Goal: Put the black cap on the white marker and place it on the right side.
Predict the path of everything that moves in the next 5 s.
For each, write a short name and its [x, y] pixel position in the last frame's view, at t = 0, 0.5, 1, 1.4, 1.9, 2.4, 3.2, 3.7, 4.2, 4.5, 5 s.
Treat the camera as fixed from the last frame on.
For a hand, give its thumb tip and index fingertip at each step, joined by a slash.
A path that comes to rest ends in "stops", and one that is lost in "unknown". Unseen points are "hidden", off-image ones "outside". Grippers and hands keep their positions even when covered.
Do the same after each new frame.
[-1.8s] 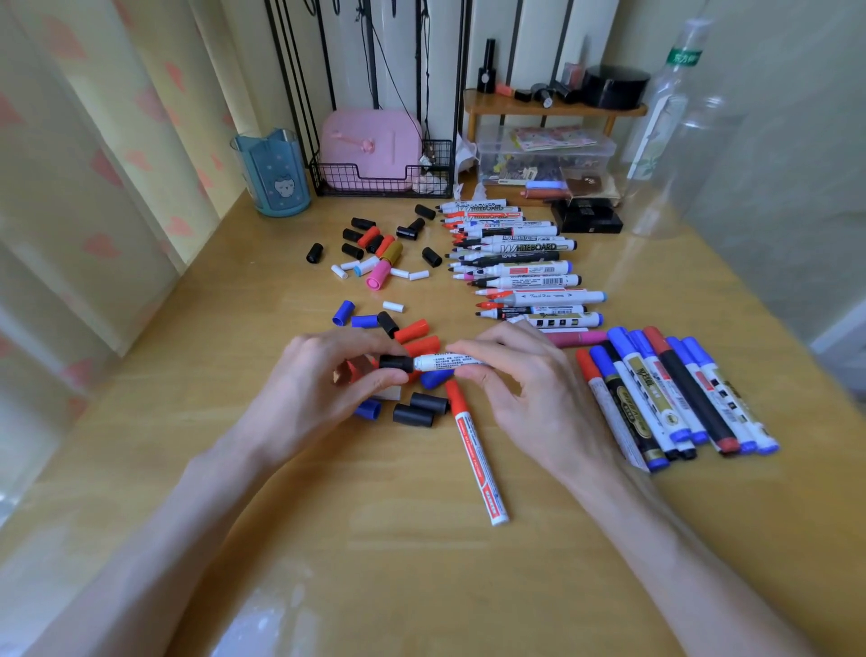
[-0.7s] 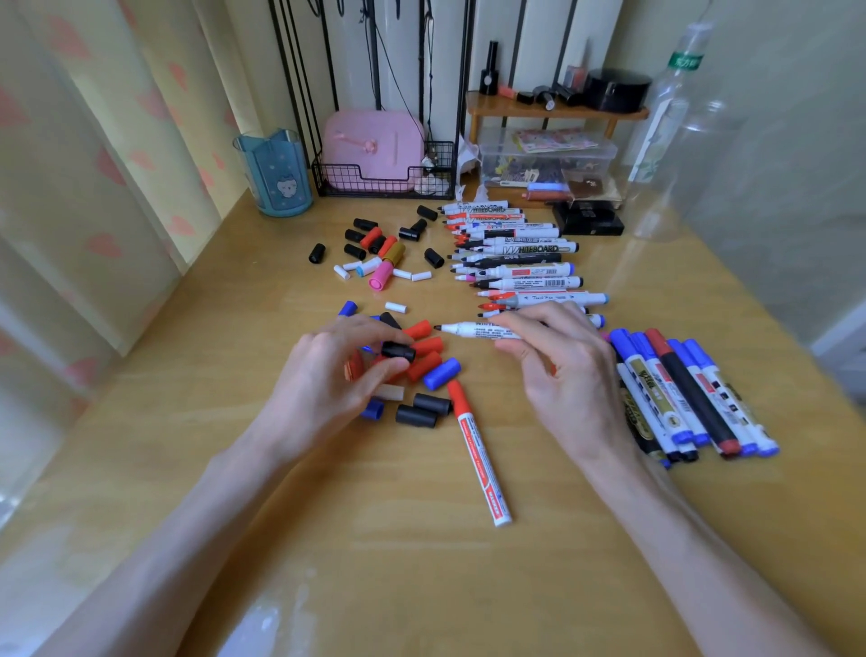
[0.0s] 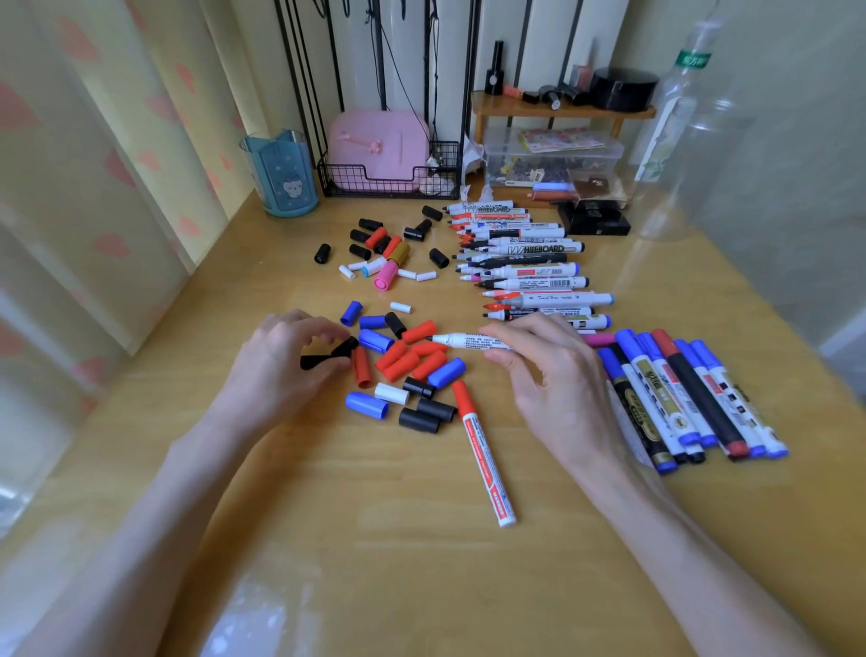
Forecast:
white marker with black tip: [484, 343] [481, 346] [477, 349] [466, 359] [461, 351] [495, 333] [518, 328] [500, 334] [500, 332] [495, 343] [494, 348]
black marker cap: [345, 348] [376, 329] [399, 349] [407, 353] [401, 348] hidden hidden hidden hidden hidden [335, 329]
matte black marker cap: [395, 324] [395, 324] [395, 324] [395, 324] [395, 324] [395, 324] [412, 306] [410, 321] [417, 326] [428, 337] [438, 344]
left hand: [343, 360]/[346, 337] [379, 343]/[381, 326] [405, 363]/[402, 344] [414, 361]/[420, 345] [400, 351]/[412, 344] [348, 329]/[353, 322] [401, 310]/[407, 303] [411, 333]/[415, 317] [413, 340]/[410, 322] [418, 344]/[426, 334] [428, 342]/[431, 350]
right hand: [500, 347]/[489, 326] [489, 353]/[481, 329] [483, 353]/[474, 332] [470, 363]/[461, 340] [477, 355]/[461, 333] [504, 339]/[498, 315] [511, 334]/[504, 311] [500, 339]/[491, 316] [503, 340]/[497, 315] [494, 345]/[484, 323] [495, 352]/[486, 330]

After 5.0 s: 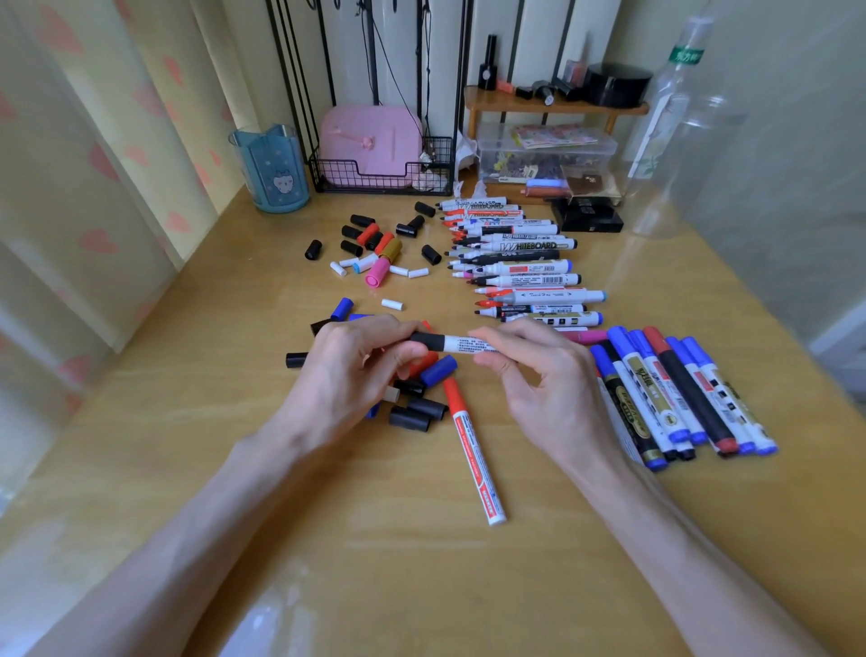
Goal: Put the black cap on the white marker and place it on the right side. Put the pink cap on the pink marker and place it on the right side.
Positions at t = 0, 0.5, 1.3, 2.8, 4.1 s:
white marker with black tip: [480, 345] [512, 374] [577, 477] stops
matte black marker cap: [428, 341] [472, 338] [538, 373] stops
pink marker: [580, 336] [580, 336] [541, 343] [511, 319] [480, 362]
pink marker cap: [377, 272] [377, 272] [377, 272] [383, 263] [432, 359]
left hand: [418, 339]/[421, 348] [434, 350]/[445, 315] [404, 336]/[424, 319] [385, 260]/[369, 261] [434, 364]/[440, 342]
right hand: [486, 349]/[477, 327] [487, 370]/[509, 371] [545, 342]/[541, 330] [496, 327]/[494, 314] [465, 367]/[461, 342]

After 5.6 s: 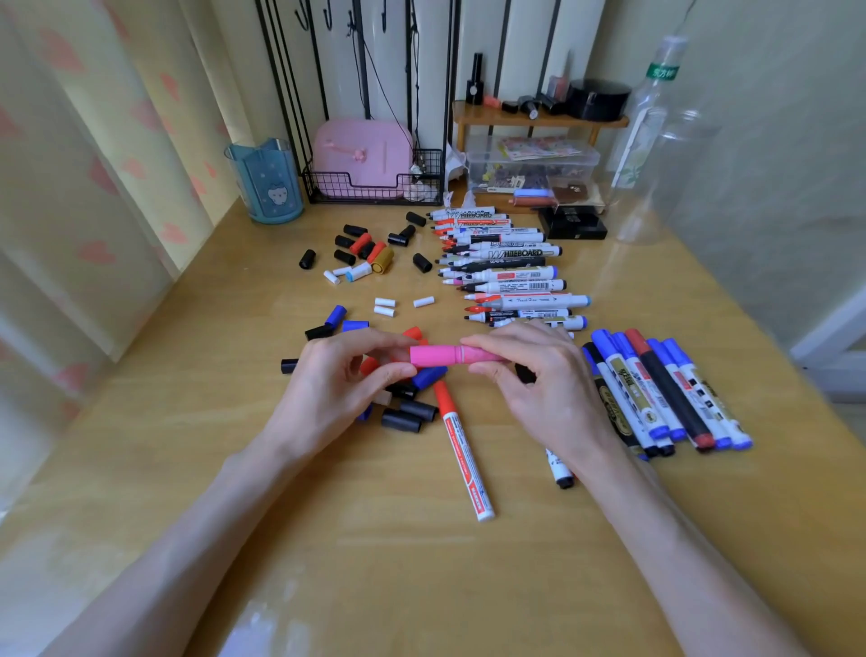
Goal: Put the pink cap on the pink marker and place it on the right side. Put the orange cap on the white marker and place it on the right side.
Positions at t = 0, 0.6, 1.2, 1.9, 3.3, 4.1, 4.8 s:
pink marker: [479, 355] [477, 360] [526, 350] [594, 411] hidden hidden hidden
pink marker cap: [432, 356] [433, 360] [474, 325] [566, 349] hidden hidden hidden
thin white marker with orange band: [533, 336] [533, 336] [533, 336] [533, 336] [480, 323] [488, 308] [474, 319]
small white cap: [384, 310] [384, 310] [384, 310] [384, 310] [384, 310] [415, 319] [416, 323]
left hand: [409, 370]/[416, 342] [414, 370]/[418, 350] [417, 372]/[421, 343] [419, 374]/[428, 354] [369, 306]/[375, 288] [412, 325]/[414, 321] [412, 331]/[415, 324]
right hand: [475, 365]/[469, 338] [473, 369]/[467, 343] [504, 347]/[506, 328] [557, 371]/[604, 402] [480, 324]/[481, 322] [497, 312]/[479, 304] [487, 325]/[468, 315]

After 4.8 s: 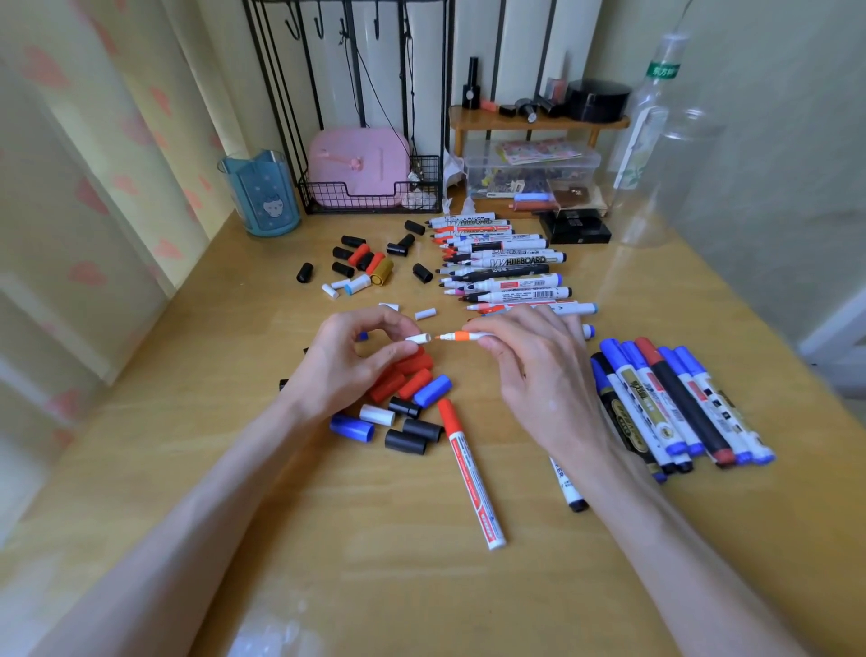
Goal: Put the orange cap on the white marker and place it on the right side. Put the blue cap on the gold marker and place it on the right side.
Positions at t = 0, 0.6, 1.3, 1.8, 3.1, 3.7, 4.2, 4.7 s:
thin white marker with orange band: [479, 336] [467, 345] [469, 349] [494, 350] [590, 457] stops
small white cap: [418, 339] [429, 346] [441, 349] [442, 339] hidden hidden hidden hidden
white marker with gold label: [574, 336] [574, 336] [574, 336] hidden [543, 336] [501, 335] [499, 333] [464, 356]
blue marker cap: [432, 392] [432, 392] [432, 392] [432, 392] [432, 392] [435, 390] [433, 347] [417, 356]
left hand: [414, 347]/[417, 340] [430, 353]/[432, 342] [437, 349]/[443, 349] [443, 343]/[452, 333] [419, 339]/[442, 329] [443, 394]/[427, 382] [428, 351]/[430, 344] [422, 362]/[430, 343]
right hand: [492, 339]/[472, 329] [484, 343]/[470, 333] [489, 346]/[464, 345] [475, 350]/[475, 345] [533, 332]/[531, 322] [491, 336]/[485, 326] [500, 339]/[486, 322] [470, 361]/[457, 337]

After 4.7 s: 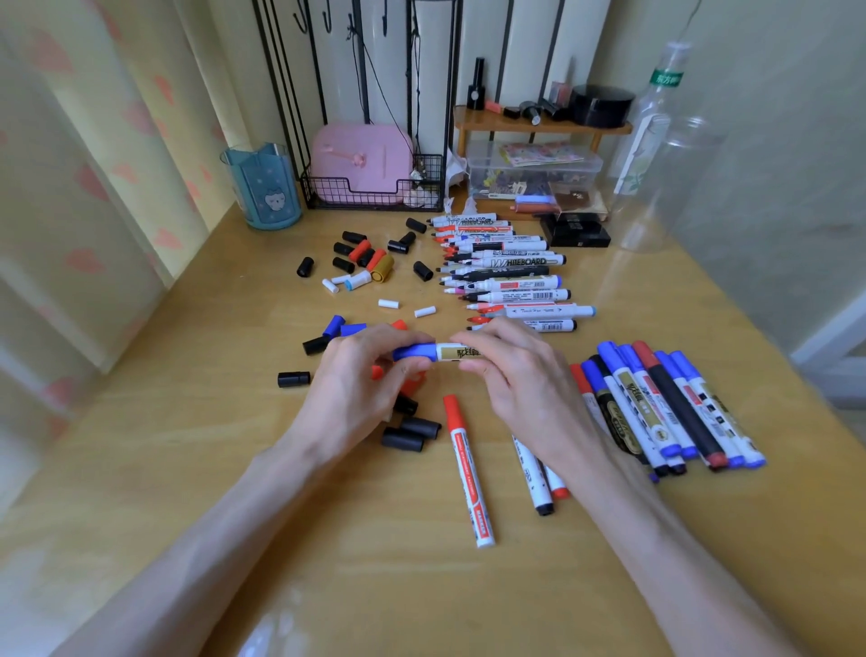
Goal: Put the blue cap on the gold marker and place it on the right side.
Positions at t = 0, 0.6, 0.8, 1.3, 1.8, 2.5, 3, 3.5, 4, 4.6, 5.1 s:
white marker with gold label: [467, 352] [474, 349] [477, 342] [478, 349] [470, 352] [491, 339] [481, 345] [471, 351] [465, 350] [499, 328] [481, 344]
blue marker cap: [417, 352] [418, 348] [409, 342] [412, 349] [425, 353] [445, 384] stops
blue marker cap: hidden hidden hidden hidden hidden [358, 360] [368, 333] [420, 350] [419, 350] [354, 351] [358, 365]
left hand: [421, 358]/[430, 340] [422, 353]/[433, 334] [416, 350]/[422, 331] [419, 351]/[427, 332] [426, 353]/[434, 348] [345, 339]/[350, 322] [354, 337]/[354, 331] [409, 349]/[416, 343] [404, 345]/[413, 349] [347, 350]/[355, 336] [353, 451]/[358, 413]
right hand: [469, 359]/[457, 335] [463, 359]/[458, 327] [474, 359]/[482, 331] [465, 358]/[466, 330] [468, 358]/[461, 337] [489, 345]/[486, 319] [480, 352]/[473, 325] [467, 359]/[458, 331] [466, 357]/[456, 336] [508, 338]/[503, 307] [484, 350]/[476, 324]

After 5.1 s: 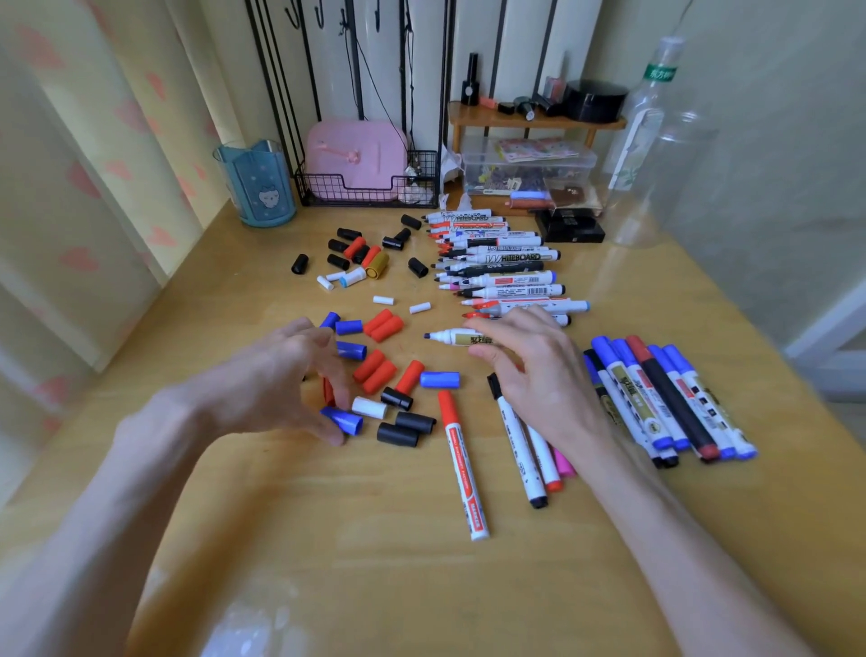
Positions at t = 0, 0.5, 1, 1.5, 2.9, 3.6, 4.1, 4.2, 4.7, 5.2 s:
white marker with gold label: [475, 339] [456, 350] [454, 351] [454, 351] [464, 338] [459, 336] [452, 344] [452, 347] [471, 335] [475, 337]
blue marker cap: [342, 420] [384, 354] [407, 352] [406, 350] [405, 336] stops
blue marker cap: [329, 321] [329, 321] [329, 321] [329, 321] [326, 328] [378, 329] [405, 341] [406, 344] [366, 327] hidden
left hand: [348, 446]/[353, 409] [394, 363]/[391, 354] [411, 355]/[412, 342] [412, 356]/[412, 342] [339, 329]/[348, 324] [376, 339]/[381, 327] [401, 346]/[406, 333] [403, 347]/[408, 334] [363, 335]/[370, 320] [413, 377]/[413, 352]
right hand: [478, 345]/[471, 319] [457, 356]/[446, 329] [454, 356]/[446, 334] [453, 356]/[444, 336] [466, 347]/[459, 324] [462, 345]/[456, 320] [456, 350]/[449, 327] [457, 351]/[447, 330] [477, 344]/[471, 321] [476, 343]/[472, 319]

